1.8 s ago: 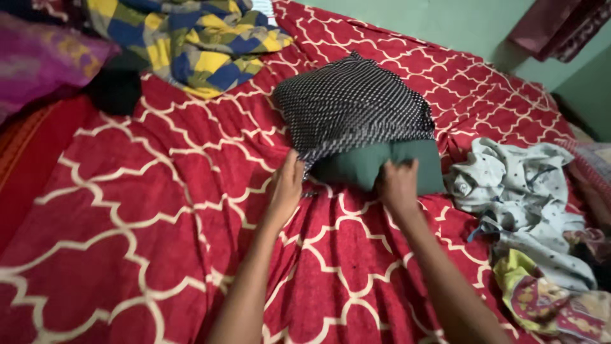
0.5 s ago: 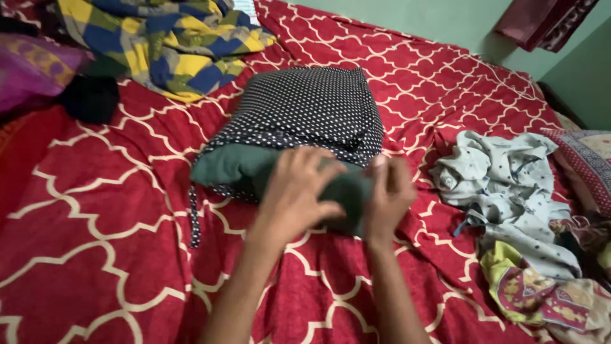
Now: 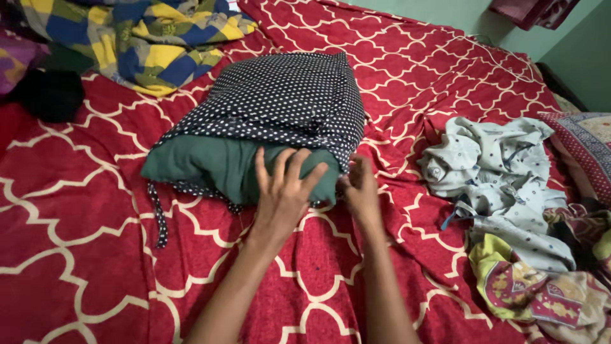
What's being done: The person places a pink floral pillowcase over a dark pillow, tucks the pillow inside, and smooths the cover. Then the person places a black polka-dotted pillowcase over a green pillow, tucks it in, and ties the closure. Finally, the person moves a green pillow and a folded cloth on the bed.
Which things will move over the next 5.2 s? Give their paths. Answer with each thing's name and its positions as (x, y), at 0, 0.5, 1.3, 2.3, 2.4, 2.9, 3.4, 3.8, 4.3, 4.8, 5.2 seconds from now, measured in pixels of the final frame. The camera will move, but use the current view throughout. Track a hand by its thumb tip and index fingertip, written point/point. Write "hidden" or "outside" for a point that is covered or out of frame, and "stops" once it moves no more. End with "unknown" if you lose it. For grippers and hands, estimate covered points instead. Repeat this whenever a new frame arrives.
black polka-dotted pillowcase: (279, 101) (274, 104) (293, 118) (295, 124) (293, 125) (318, 135) (310, 129) (335, 146) (310, 138) (305, 134) (302, 136)
dark green pillow: (239, 168) (238, 171) (261, 182) (333, 227) stops
left hand: (309, 187)/(324, 163) (322, 161)/(330, 159) (245, 194)/(216, 140) (152, 148)/(104, 168) (152, 146)/(105, 168) (280, 147)/(256, 141) (336, 177)/(322, 182) (308, 176)/(297, 181) (278, 219)/(279, 221) (277, 217)/(277, 209) (273, 221)/(275, 207)
right hand: (343, 178)/(348, 162) (380, 150)/(375, 160) (310, 210)/(315, 207) (285, 182)/(286, 188) (300, 177)/(298, 186) (275, 236)/(283, 220) (295, 227)/(299, 224) (418, 201)/(423, 194) (349, 206)/(354, 195) (316, 223)/(305, 218) (308, 239)/(294, 235)

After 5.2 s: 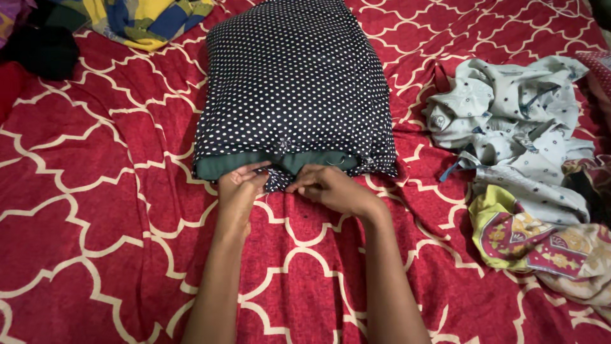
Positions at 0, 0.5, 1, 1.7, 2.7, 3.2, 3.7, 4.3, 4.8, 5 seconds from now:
black polka-dotted pillowcase: (294, 86) (294, 86) (293, 80) (301, 77) (327, 84) (333, 73) (326, 68) (327, 75) (319, 78) (320, 80)
dark green pillow: (277, 161) (277, 161) (287, 160) (307, 151) (332, 162) (368, 148) stops
left hand: (267, 176)/(269, 163) (282, 181)/(274, 170) (347, 113)/(334, 100) (260, 152)/(217, 85) (270, 150)/(239, 116) (286, 109)/(296, 101) (330, 123)/(345, 120) (343, 145)/(356, 140) (335, 159)/(349, 155) (336, 156)/(349, 155)
right hand: (300, 193)/(287, 190) (336, 185)/(325, 178) (371, 156)/(393, 138) (379, 130)/(388, 122) (444, 156)/(458, 156) (426, 150)/(434, 154) (389, 160)/(403, 160) (373, 154)/(366, 165) (358, 147)/(353, 154) (352, 151)/(354, 156)

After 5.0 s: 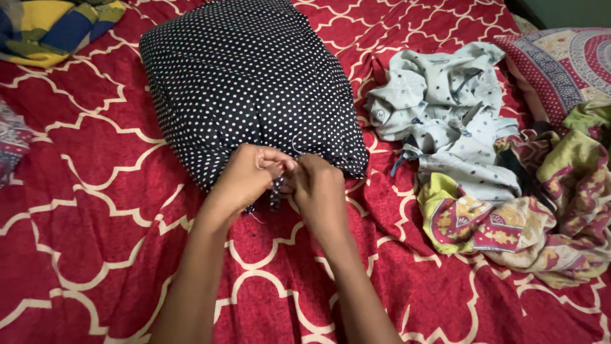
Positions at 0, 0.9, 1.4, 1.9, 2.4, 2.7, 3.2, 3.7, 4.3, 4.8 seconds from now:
left hand: (282, 169)/(296, 166) (284, 149)/(289, 167) (280, 154)/(281, 171) (282, 163)/(275, 158) (277, 156)/(289, 145) (284, 161)/(286, 168) (277, 160)/(275, 169) (229, 134)/(220, 140) (274, 149)/(269, 160) (271, 159)/(268, 166)
right hand: (296, 163)/(299, 168) (269, 193)/(286, 189) (312, 176)/(298, 164) (306, 149)/(300, 143) (311, 142)/(310, 135) (304, 182)/(306, 172) (286, 181)/(294, 180) (293, 189)/(297, 190) (286, 174)/(282, 165) (284, 160)/(276, 152)

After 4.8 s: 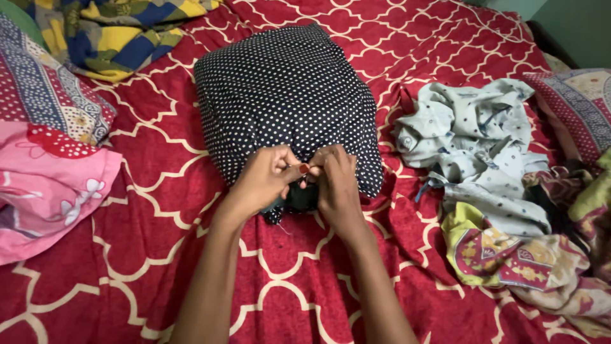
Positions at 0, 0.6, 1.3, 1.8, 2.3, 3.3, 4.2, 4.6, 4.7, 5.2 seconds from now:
black polka-dotted pillowcase: (286, 107) (288, 99) (300, 97) (298, 96) (296, 96) (297, 103) (290, 96) (294, 100) stops
left hand: (306, 168)/(301, 174) (313, 167)/(307, 160) (311, 157)/(314, 156) (300, 156)/(314, 142) (305, 157)/(310, 151) (305, 163)/(309, 163) (303, 157)/(295, 158) (303, 161)/(296, 151) (302, 163)/(298, 154) (301, 162)/(311, 164)
right hand: (318, 170)/(312, 162) (321, 162)/(317, 155) (325, 148)/(322, 147) (323, 147)/(319, 145) (324, 147)/(320, 145) (317, 152)/(323, 151) (349, 152)/(351, 153) (320, 179)/(326, 162) (325, 173)/(328, 164) (331, 155)/(337, 155)

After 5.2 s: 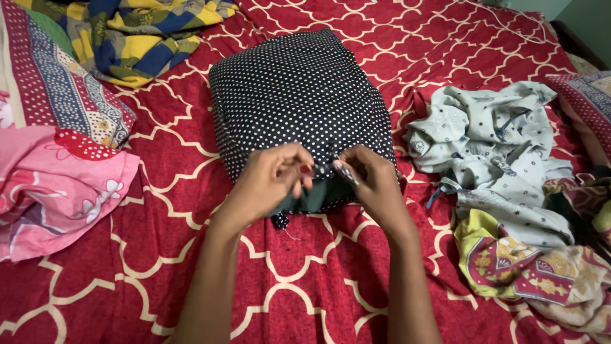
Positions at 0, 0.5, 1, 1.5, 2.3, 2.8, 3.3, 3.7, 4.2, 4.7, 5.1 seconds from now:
left hand: (305, 171)/(315, 174) (313, 175)/(321, 170) (314, 177)/(325, 175) (317, 181)/(324, 174) (314, 169)/(318, 162) (311, 169)/(325, 156) (322, 165)/(326, 162) (326, 177)/(325, 179) (307, 176)/(312, 171) (310, 169)/(311, 167) (299, 159)/(304, 159)
right hand: (335, 164)/(341, 164) (324, 171)/(322, 166) (322, 175)/(322, 169) (325, 172)/(324, 166) (335, 173)/(327, 164) (333, 162)/(330, 157) (336, 162)/(333, 155) (332, 167)/(324, 158) (310, 197)/(318, 186) (324, 177)/(323, 173) (335, 166)/(345, 168)

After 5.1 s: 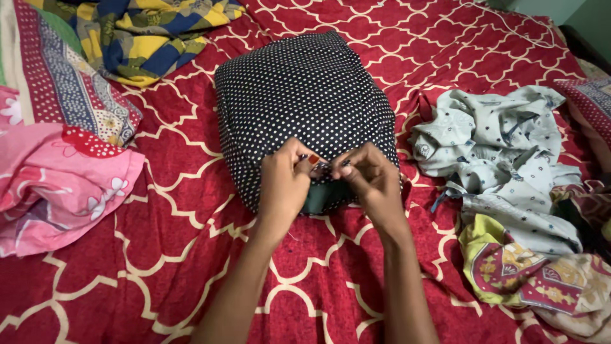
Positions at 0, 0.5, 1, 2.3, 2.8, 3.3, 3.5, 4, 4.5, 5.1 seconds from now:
left hand: (306, 160)/(310, 160) (298, 165)/(306, 155) (337, 178)/(337, 168) (329, 165)/(325, 166) (316, 179)/(326, 168) (312, 174)/(319, 164) (314, 174)/(321, 164) (310, 170)/(321, 151) (309, 160)/(316, 167) (309, 168)/(314, 166)
right hand: (342, 167)/(351, 169) (358, 170)/(363, 174) (354, 161)/(359, 161) (338, 172)/(335, 166) (339, 164)/(338, 162) (331, 162)/(333, 162) (329, 162)/(331, 161) (329, 160)/(330, 158) (335, 156)/(335, 153) (317, 160)/(327, 162)

